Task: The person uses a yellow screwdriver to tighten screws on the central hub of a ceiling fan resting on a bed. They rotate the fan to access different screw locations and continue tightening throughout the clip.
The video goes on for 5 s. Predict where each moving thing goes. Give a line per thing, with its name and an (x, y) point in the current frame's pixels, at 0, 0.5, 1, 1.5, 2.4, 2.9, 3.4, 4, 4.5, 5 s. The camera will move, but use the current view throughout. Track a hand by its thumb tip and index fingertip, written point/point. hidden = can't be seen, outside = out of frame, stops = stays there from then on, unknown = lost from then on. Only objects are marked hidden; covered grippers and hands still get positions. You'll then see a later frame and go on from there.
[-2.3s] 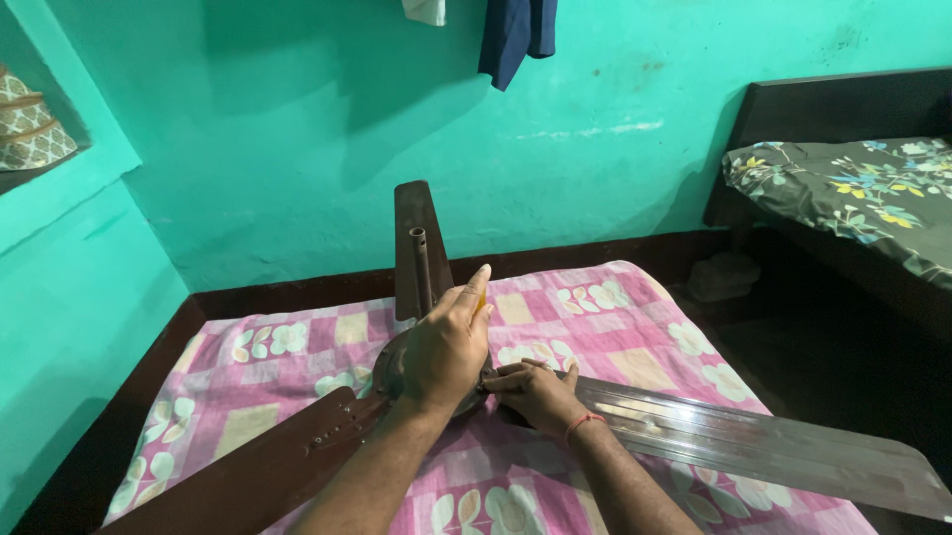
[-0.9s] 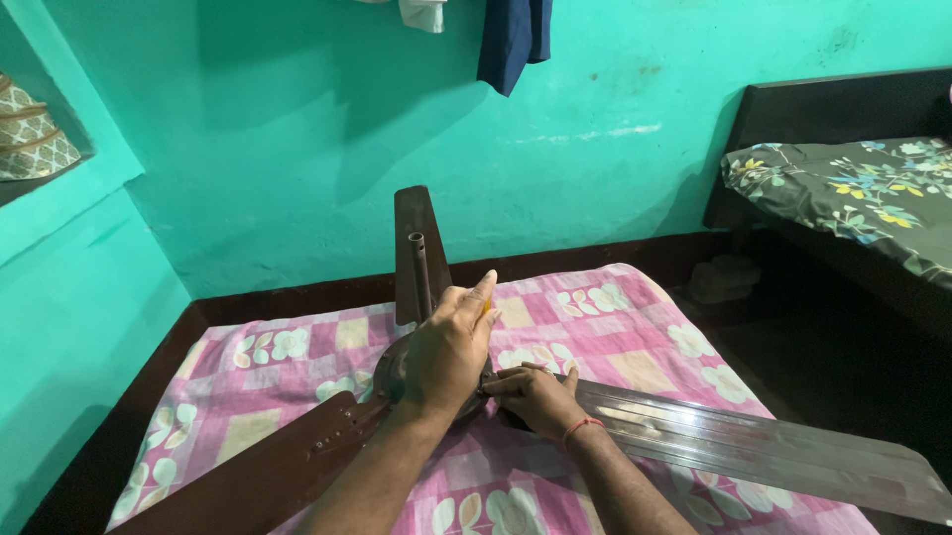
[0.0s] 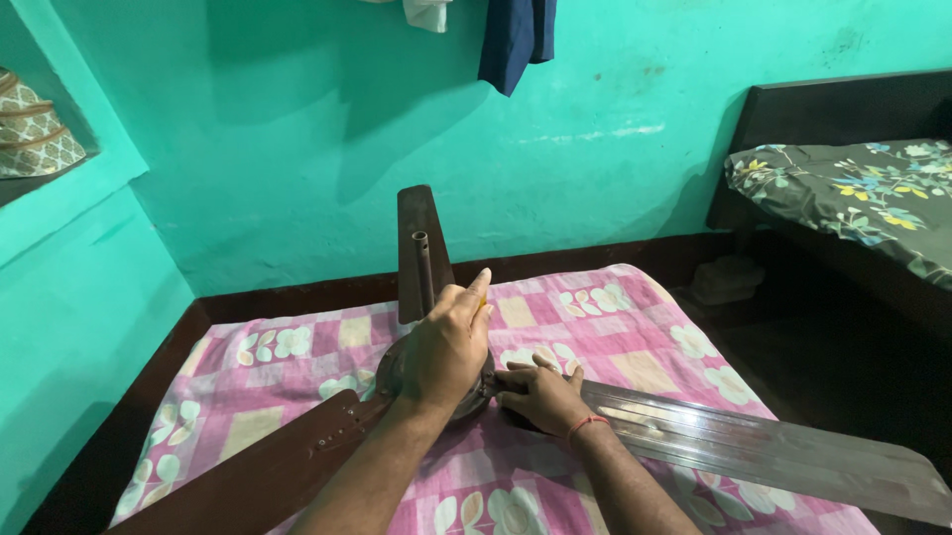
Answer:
right hand: (498, 402)/(496, 380) (497, 398)/(495, 379) (497, 400)/(496, 381) (498, 400)/(498, 380) (497, 398)/(496, 379) (522, 454)/(517, 365) (532, 447)/(514, 370) stops

